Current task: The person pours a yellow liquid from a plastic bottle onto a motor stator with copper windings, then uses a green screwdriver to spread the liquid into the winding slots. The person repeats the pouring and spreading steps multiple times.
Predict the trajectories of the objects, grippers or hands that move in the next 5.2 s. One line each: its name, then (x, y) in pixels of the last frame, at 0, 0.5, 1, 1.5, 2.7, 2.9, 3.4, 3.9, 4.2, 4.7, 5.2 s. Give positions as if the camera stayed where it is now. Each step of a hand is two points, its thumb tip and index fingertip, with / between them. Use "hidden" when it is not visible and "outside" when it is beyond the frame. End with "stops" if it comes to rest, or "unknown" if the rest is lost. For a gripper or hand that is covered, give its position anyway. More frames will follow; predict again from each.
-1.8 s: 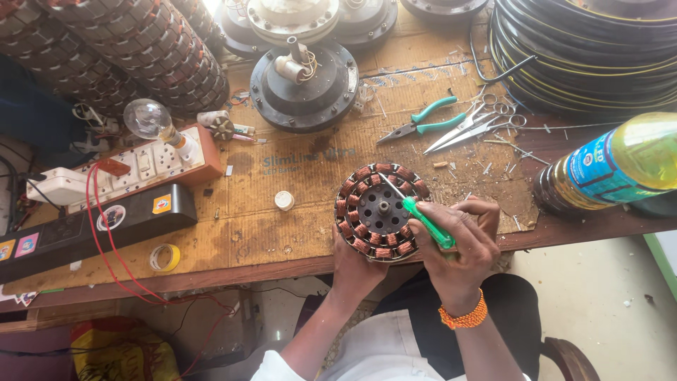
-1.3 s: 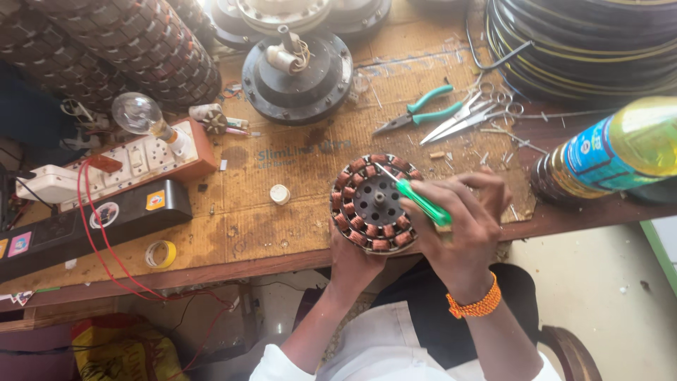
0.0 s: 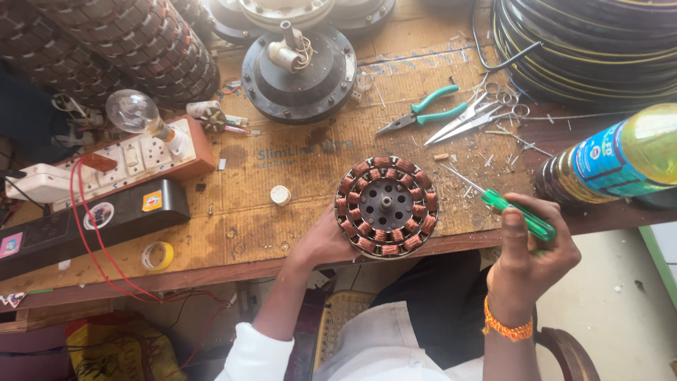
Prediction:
green screwdriver: (501, 205) (450, 204) (446, 194) (440, 201) (426, 208) (427, 208) (432, 207) (414, 211) (383, 232) (423, 219) (409, 216)
left hand: (376, 241)/(381, 220) (392, 235)/(392, 226) (393, 239)/(393, 227) (391, 240)/(390, 225) (393, 240)/(395, 227) stops
right hand: (505, 209)/(509, 203) (450, 209)/(461, 196) (444, 203)/(452, 185) (435, 210)/(445, 189) (416, 218)/(431, 196) (419, 218)/(433, 195) (421, 220)/(434, 196) (408, 224)/(419, 203) (384, 242)/(395, 231) (416, 227)/(429, 210) (405, 226)/(413, 209)

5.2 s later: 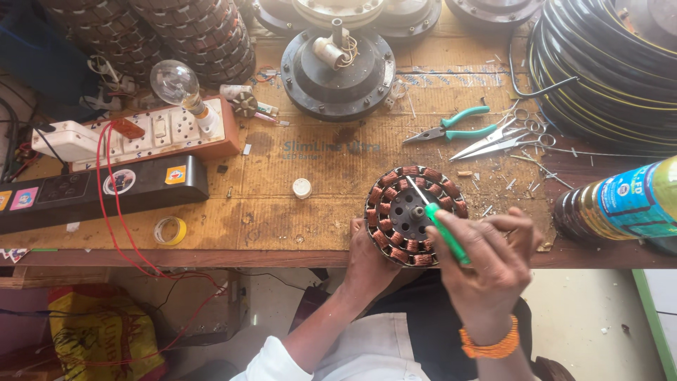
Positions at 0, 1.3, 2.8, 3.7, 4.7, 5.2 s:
green screwdriver: (438, 220) (487, 227) (469, 197) (481, 197) (526, 254) (520, 288)
left hand: (412, 244)/(414, 232) (413, 247)/(412, 235) (414, 247)/(413, 237) (413, 248)/(413, 237) (419, 249)/(410, 232) (414, 247)/(400, 216)
right hand: (431, 230)/(444, 214) (482, 231)/(494, 222) (476, 206)/(480, 191) (490, 201)/(492, 186) (538, 266)/(537, 256) (525, 297)/(530, 293)

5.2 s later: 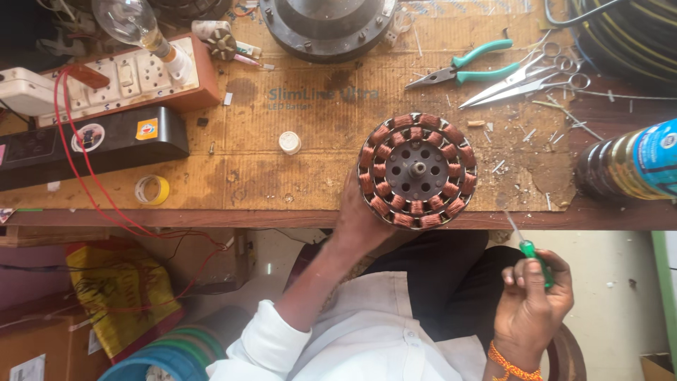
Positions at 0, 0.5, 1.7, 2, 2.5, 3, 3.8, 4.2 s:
motor stator with copper windings: (417, 171) (391, 164) (400, 169) (389, 169) (397, 164) stops
green screwdriver: (528, 251) (542, 254) (524, 252) (521, 235) (458, 159) (463, 140) (456, 127) (448, 131)
left hand: (414, 207)/(400, 172) (377, 197)/(378, 173) (397, 203)/(396, 177) (373, 207)/(378, 176) (402, 194)/(395, 172) (396, 201)/(391, 173) stops
right hand: (532, 261)/(539, 257) (555, 269)/(550, 270) (552, 268)/(536, 263) (528, 249)/(530, 238) (466, 171)/(481, 152) (462, 152)/(473, 123) (473, 140)/(470, 116) (463, 144)/(470, 129)

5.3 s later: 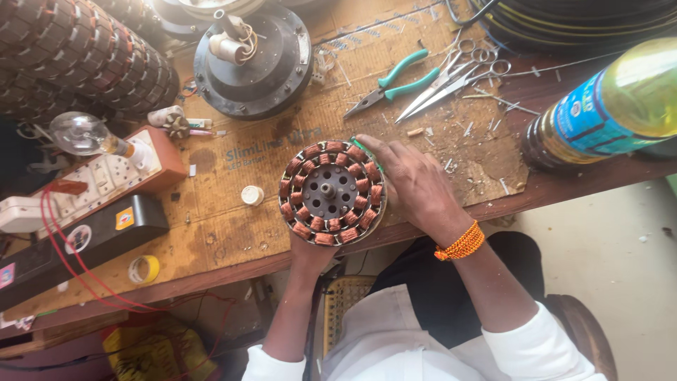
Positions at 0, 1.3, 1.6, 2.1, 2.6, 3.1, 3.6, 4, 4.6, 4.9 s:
green screwdriver: (362, 148) (453, 183) (437, 195) (443, 202) (433, 218) (417, 209) (451, 212) (362, 159) (328, 147) (325, 146)
left hand: (345, 222)/(337, 208) (337, 227)/(326, 212) (335, 221)/(324, 208) (338, 223)/(326, 207) (344, 223)/(335, 205) (344, 218)/(329, 200) (345, 218)/(318, 188) (349, 218)/(328, 192) (351, 217)/(322, 184) (352, 217)/(327, 187)
right hand: (387, 178)/(368, 133) (437, 189)/(508, 152) (416, 206)/(474, 168) (425, 202)/(462, 186) (418, 218)/(440, 207) (419, 211)/(423, 199) (461, 219)/(458, 201) (351, 175)/(363, 148) (310, 155)/(321, 135) (308, 153)/(315, 133)

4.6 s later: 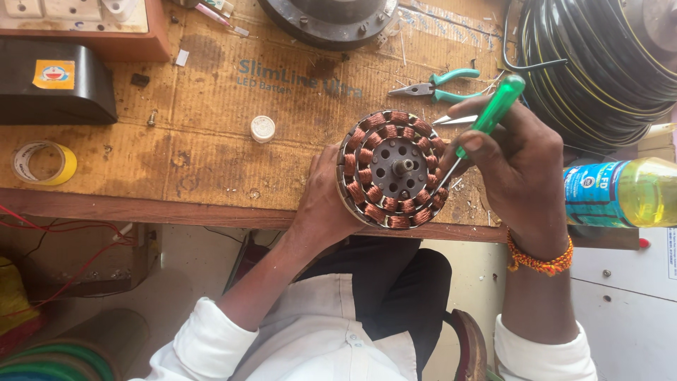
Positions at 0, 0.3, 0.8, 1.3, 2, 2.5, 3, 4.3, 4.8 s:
motor stator with copper windings: (394, 169) (393, 168) (390, 169) (390, 169) (386, 166) (379, 158) (372, 169) (360, 152) (364, 151)
green screwdriver: (478, 131) (464, 127) (450, 131) (437, 123) (519, 220) (488, 252) (484, 250) (483, 262) (472, 260)
left hand: (387, 203)/(374, 157) (387, 204)/(377, 162) (385, 205)/(376, 164) (382, 203)/(379, 171) (380, 203)/(359, 161) (374, 196)/(373, 168) (345, 201)/(353, 168) (353, 197)/(350, 172) (354, 200)/(354, 165)
right hand: (464, 131)/(457, 111) (450, 127)/(442, 104) (437, 131)/(430, 111) (425, 122)/(423, 114) (530, 225)/(524, 212) (495, 254)/(501, 249) (489, 255)/(497, 253) (508, 267)/(504, 260) (500, 271)/(495, 260)

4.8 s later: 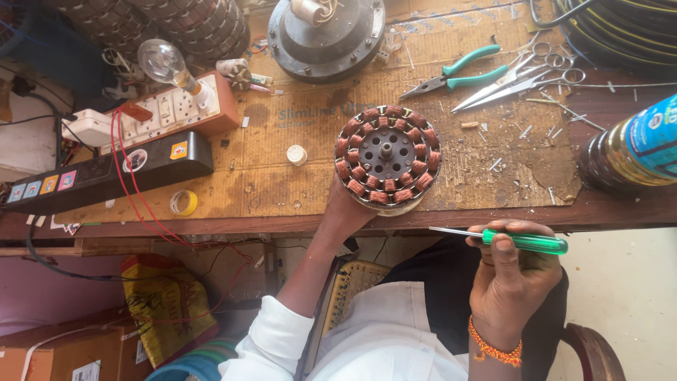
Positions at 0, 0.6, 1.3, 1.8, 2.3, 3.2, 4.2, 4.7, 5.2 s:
motor stator with copper windings: (387, 156) (382, 155) (383, 153) (378, 165) (408, 162) (426, 159) (427, 155) stops
green screwdriver: (499, 238) (532, 241) (515, 242) (494, 136) stops
plastic bottle with blue label: (637, 146) (637, 146) (637, 146) (637, 146) outside (482, 161) (459, 148) (467, 148) (477, 146)
left hand: (389, 200)/(379, 169) (387, 198)/(380, 174) (388, 199)/(380, 170) (381, 199)/(385, 190) (404, 206)/(391, 172) (424, 203)/(402, 156) (426, 203)/(396, 149) (432, 204)/(406, 152) (432, 205)/(399, 148)
right hand: (501, 237)/(507, 230) (544, 240)/(539, 228) (523, 238)/(520, 231) (617, 188)/(635, 165) outside (512, 202)/(477, 115) (500, 196)/(449, 112) (508, 210)/(456, 113) (518, 207)/(460, 112)

